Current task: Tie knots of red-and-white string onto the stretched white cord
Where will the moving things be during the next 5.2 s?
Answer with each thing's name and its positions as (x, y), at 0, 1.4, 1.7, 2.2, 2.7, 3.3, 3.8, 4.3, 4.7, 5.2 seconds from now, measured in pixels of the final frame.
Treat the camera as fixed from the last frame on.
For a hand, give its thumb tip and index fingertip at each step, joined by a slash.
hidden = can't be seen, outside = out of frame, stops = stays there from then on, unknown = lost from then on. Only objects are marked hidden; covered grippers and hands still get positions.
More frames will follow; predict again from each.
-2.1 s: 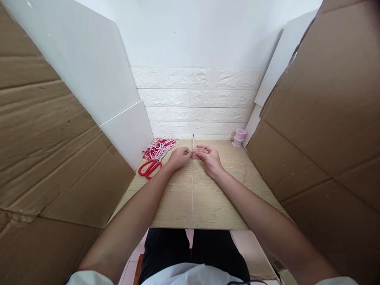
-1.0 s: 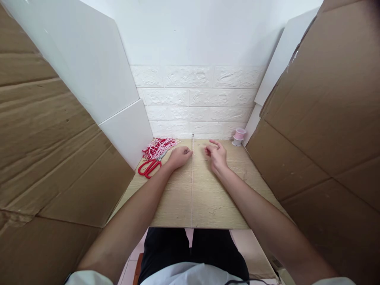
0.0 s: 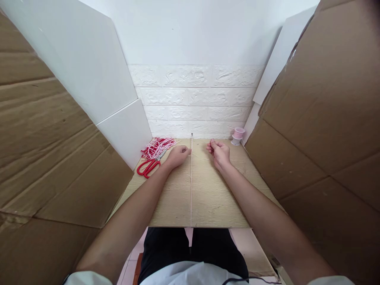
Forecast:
thin pale knotting string: (201, 148) (196, 150) (196, 150) (196, 150) (196, 150) (195, 151) stops
left hand: (191, 150)/(189, 156) (195, 151)/(199, 150) (195, 150)/(198, 151) (193, 151)/(197, 150) (192, 152)/(196, 151) (194, 151)/(196, 152) (193, 150)/(193, 153) (192, 149)/(190, 153) stops
right hand: (210, 137)/(212, 143) (197, 148)/(197, 150) (197, 148)/(197, 151) (196, 149)/(196, 151) (195, 149)/(195, 151) (195, 149)/(196, 151) (195, 149)/(195, 151) (194, 150)/(192, 150) stops

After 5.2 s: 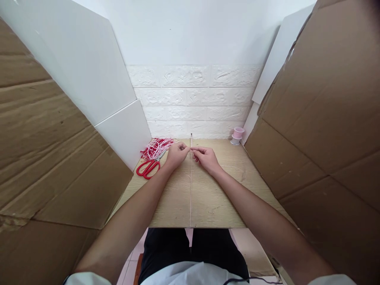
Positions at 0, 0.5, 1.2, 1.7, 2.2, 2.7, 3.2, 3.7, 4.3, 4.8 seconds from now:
left hand: (187, 149)/(187, 152) (181, 145)/(182, 152) (188, 146)/(189, 147) (195, 150)/(195, 151) (186, 145)/(187, 151) (184, 142)/(184, 147) (181, 141)/(182, 148) (178, 139)/(180, 144) (178, 142)/(177, 141) (174, 139)/(177, 145)
right hand: (194, 151)/(189, 150) (196, 152)/(193, 152) (195, 151)/(194, 154) (193, 151)/(196, 157) (194, 152)/(195, 158) (194, 152)/(195, 159) (194, 153)/(195, 160) stops

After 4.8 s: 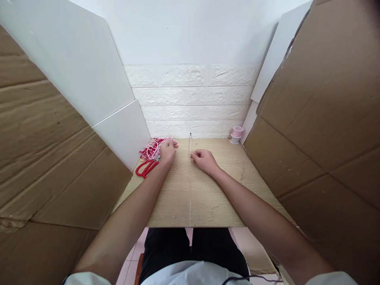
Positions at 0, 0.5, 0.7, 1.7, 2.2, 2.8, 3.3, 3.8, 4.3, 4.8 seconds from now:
thin pale knotting string: (184, 152) (186, 152) (187, 152) (190, 154) (190, 153) (191, 152) (197, 152) (201, 152) (198, 154) (200, 157)
left hand: (173, 139)/(176, 144) (177, 139)/(179, 147) (180, 142)/(179, 141) (191, 146)/(194, 140) (191, 143)/(193, 143) (190, 141)/(191, 152) (185, 141)/(187, 149) (184, 144)/(184, 151) (183, 147)/(183, 151) (180, 146)/(182, 150)
right hand: (192, 155)/(196, 161) (195, 153)/(196, 159) (196, 154)/(196, 158) (192, 150)/(187, 150) (191, 154)/(190, 152) (197, 154)/(191, 147) (204, 144)/(205, 140) unknown

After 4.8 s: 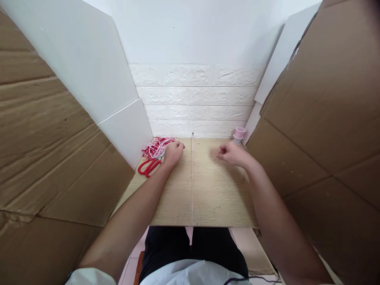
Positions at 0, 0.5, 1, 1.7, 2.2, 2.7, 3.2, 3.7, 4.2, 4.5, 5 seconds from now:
thin pale knotting string: (202, 157) (206, 165) (209, 156) (196, 163) (198, 162) (195, 163) (194, 163) (193, 164) (192, 162) (188, 158) (182, 158)
left hand: (182, 145)/(184, 150) (180, 140)/(181, 146) (178, 140)/(180, 144) (178, 140)/(181, 144) (181, 141)/(182, 146) (188, 153)/(188, 154) (189, 161)/(189, 158) (191, 164)/(191, 163) (190, 155)/(189, 155) (179, 140)/(177, 140) (163, 135)/(162, 136)
right hand: (218, 158)/(218, 158) (235, 176)/(236, 176) (257, 119)/(256, 118) (201, 169)/(204, 167) (212, 169)/(212, 169) (203, 170)/(203, 170) (200, 167)/(200, 167) (197, 166)/(198, 167) stops

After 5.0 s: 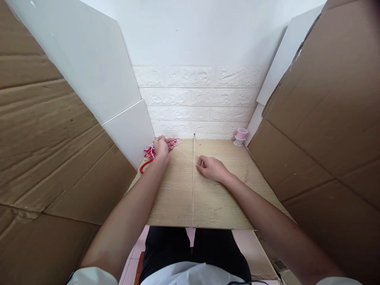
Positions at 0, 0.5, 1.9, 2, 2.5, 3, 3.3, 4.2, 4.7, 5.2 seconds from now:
thin pale knotting string: (184, 158) (185, 158) (189, 158) (190, 158) (193, 161) (195, 165) stops
left hand: (165, 136)/(164, 137) (176, 137)/(174, 137) (183, 142)/(179, 147) (185, 144)/(180, 150) (191, 162)/(181, 165) (196, 168)/(184, 174) (196, 168)/(184, 174) (195, 168)/(183, 173) (187, 172)/(185, 173) (188, 170)/(187, 167)
right hand: (199, 166)/(200, 167) (199, 165)/(201, 167) (202, 159)/(200, 160) (201, 158)/(199, 159) (197, 161)/(196, 155) (201, 163)/(202, 161) (202, 164)/(204, 162) (208, 165)/(209, 162) (208, 160)/(214, 162) (204, 166)/(205, 167)

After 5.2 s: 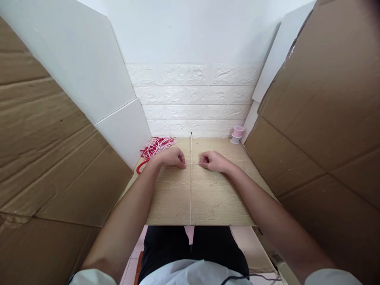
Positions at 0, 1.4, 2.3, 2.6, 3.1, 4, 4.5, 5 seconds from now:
thin pale knotting string: (192, 165) (192, 165) (191, 163) (192, 164) (191, 162) (192, 158) (192, 154) (192, 150)
left hand: (185, 169)/(184, 166) (184, 169)/(183, 166) (191, 165)/(186, 167) (190, 165)/(185, 166) (189, 164)/(186, 166) (186, 160)/(181, 161) (183, 154)/(178, 156) (188, 154)/(189, 152)
right hand: (201, 165)/(202, 165) (204, 167)/(204, 167) (195, 165)/(196, 165) (198, 165)/(197, 167) (193, 164)/(195, 165) (199, 160)/(202, 163) (205, 157)/(207, 160) (201, 153)/(198, 149)

